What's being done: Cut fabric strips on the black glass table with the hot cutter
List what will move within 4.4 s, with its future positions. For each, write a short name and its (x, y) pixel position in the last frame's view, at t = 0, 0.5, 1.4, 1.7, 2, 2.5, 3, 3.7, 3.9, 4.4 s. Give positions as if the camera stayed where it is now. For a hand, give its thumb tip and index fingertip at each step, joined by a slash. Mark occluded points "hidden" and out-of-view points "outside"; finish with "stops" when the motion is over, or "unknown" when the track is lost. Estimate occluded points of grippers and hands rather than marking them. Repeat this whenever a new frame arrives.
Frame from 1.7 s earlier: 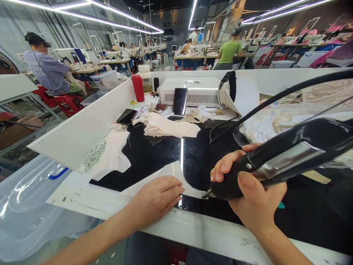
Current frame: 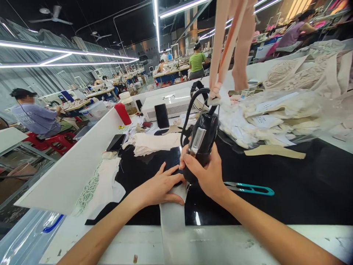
black handheld hot cutter: (201, 144) (194, 146) (208, 144) (209, 143) (210, 144) hidden hidden (209, 149) (211, 144) (214, 151)
cream fabric piece: (173, 217) (171, 217) (171, 219) (171, 219) (172, 221) (173, 222) (173, 214) (175, 205) (172, 200) (170, 210)
left hand: (186, 207)/(188, 185) (183, 206)/(188, 186) (185, 206)/(187, 191) (185, 207)/(187, 191) (185, 206)/(189, 191) (185, 207)/(193, 185) (186, 209)/(191, 188) (176, 202)/(179, 204) (172, 204)/(178, 205) (170, 184)/(178, 181)

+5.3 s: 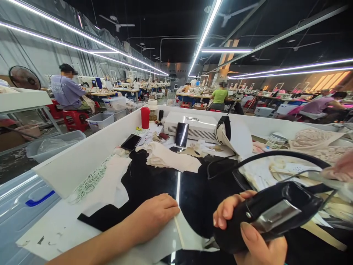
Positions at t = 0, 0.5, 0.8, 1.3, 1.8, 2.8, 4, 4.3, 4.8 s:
black handheld hot cutter: (270, 215) (267, 212) (250, 192) (231, 174) (227, 172) (231, 176) (241, 189) (239, 186) (231, 185)
cream fabric piece: (171, 237) (170, 239) (170, 239) (166, 242) (165, 242) (164, 242) (168, 241) (163, 244) (164, 243)
left hand: (173, 211)/(179, 215) (172, 213)/(180, 216) (174, 214)/(180, 215) (173, 215)/(181, 215) (173, 215)/(180, 213) (170, 216)/(178, 218) (175, 222)/(182, 224) (174, 225)/(182, 226) (172, 226)/(182, 229)
right hand: (243, 216)/(242, 198) (240, 213)/(240, 196) (226, 189)/(232, 180) (207, 175)/(216, 168) (202, 173)/(210, 168) (205, 177)/(214, 169) (215, 187)/(223, 179) (213, 186)/(222, 182) (204, 184)/(216, 179)

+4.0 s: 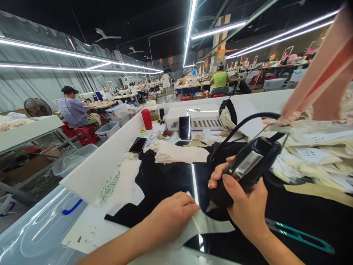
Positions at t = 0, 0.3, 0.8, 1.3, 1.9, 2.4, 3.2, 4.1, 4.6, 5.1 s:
black handheld hot cutter: (245, 169) (242, 167) (234, 167) (243, 170) (252, 170) (278, 182) (265, 182) (242, 173) (271, 166) (302, 159)
cream fabric piece: (188, 230) (183, 233) (184, 232) (184, 233) (183, 233) (174, 212) (172, 213) (170, 212) (188, 225) (186, 207)
left hand: (191, 212)/(198, 213) (190, 214)/(198, 214) (189, 216)/(199, 217) (186, 217)/(200, 219) (183, 213)/(198, 219) (202, 225)/(208, 229) (198, 231)/(209, 232) (198, 231)/(209, 233) (200, 218)/(199, 215) (186, 173)/(187, 175)
right hand: (219, 172)/(227, 163) (217, 172)/(227, 166) (208, 171)/(220, 165) (216, 173)/(225, 169) (221, 175)/(231, 168) (240, 190)/(247, 175) (234, 187)/(240, 184) (213, 178)/(223, 170) unknown

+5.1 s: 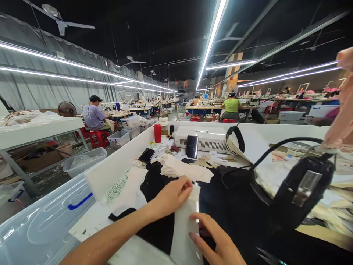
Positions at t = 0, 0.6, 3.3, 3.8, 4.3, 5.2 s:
cream fabric piece: (186, 225) (184, 167) (187, 170) stops
cream fabric piece: hidden hidden (176, 230) (179, 239) (188, 215) (177, 229)
left hand: (189, 189)/(191, 191) (176, 156)/(174, 154) (181, 206)/(183, 198) (200, 231)/(197, 199) (180, 212)/(181, 205) (201, 236)/(202, 243)
right hand: (191, 226)/(187, 222) (200, 165)/(197, 164) unknown

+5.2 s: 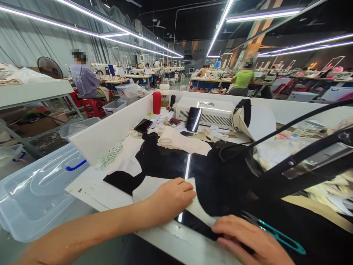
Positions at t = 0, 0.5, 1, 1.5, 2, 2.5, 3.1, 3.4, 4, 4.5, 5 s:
black handheld hot cutter: (306, 166) (312, 166) (268, 145) (258, 149) (258, 151) (258, 151) (257, 151) (261, 150) (260, 151) (256, 151) (252, 151)
cream fabric piece: (168, 191) (172, 196) (171, 199) (169, 197) (168, 197) stops
left hand: (190, 197)/(190, 202) (194, 202)/(200, 206) (199, 205)/(202, 206) (203, 205)/(207, 201) (203, 202)/(205, 201) (199, 204)/(204, 201) (200, 204)/(202, 200) (202, 206)/(203, 199) (200, 203)/(204, 197) (203, 206)/(204, 197) (198, 203)/(202, 198)
right hand: (219, 234)/(213, 231) (262, 169)/(287, 149) (226, 148)/(249, 137) (231, 149)/(240, 143) (229, 152)/(238, 145) (229, 152)/(237, 145) (228, 152)/(236, 145) (230, 152)/(238, 146) (228, 153)/(237, 146) (226, 152)/(235, 146) (222, 153)/(230, 147)

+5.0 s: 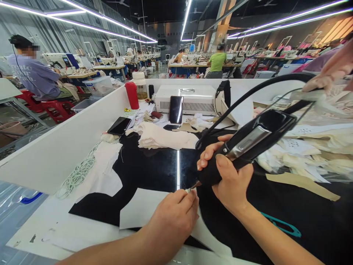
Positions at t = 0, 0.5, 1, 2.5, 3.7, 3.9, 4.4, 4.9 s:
black handheld hot cutter: (247, 146) (297, 155) (335, 185) (346, 199) (297, 173) (289, 173) (313, 180) (303, 183)
cream fabric piece: (157, 208) (151, 196) (158, 197) (156, 196) stops
left hand: (193, 207)/(196, 199) (185, 193)/(184, 185) (211, 230)/(209, 219) (193, 216)/(199, 218) (194, 217)/(196, 218) (193, 217)/(197, 219) stops
right hand: (212, 153)/(220, 142) (246, 164)/(251, 148) (268, 193)/(271, 168) (273, 209)/(271, 180) (242, 184)/(245, 164) (236, 181)/(241, 164) (253, 187)/(256, 169) (246, 195)/(247, 171)

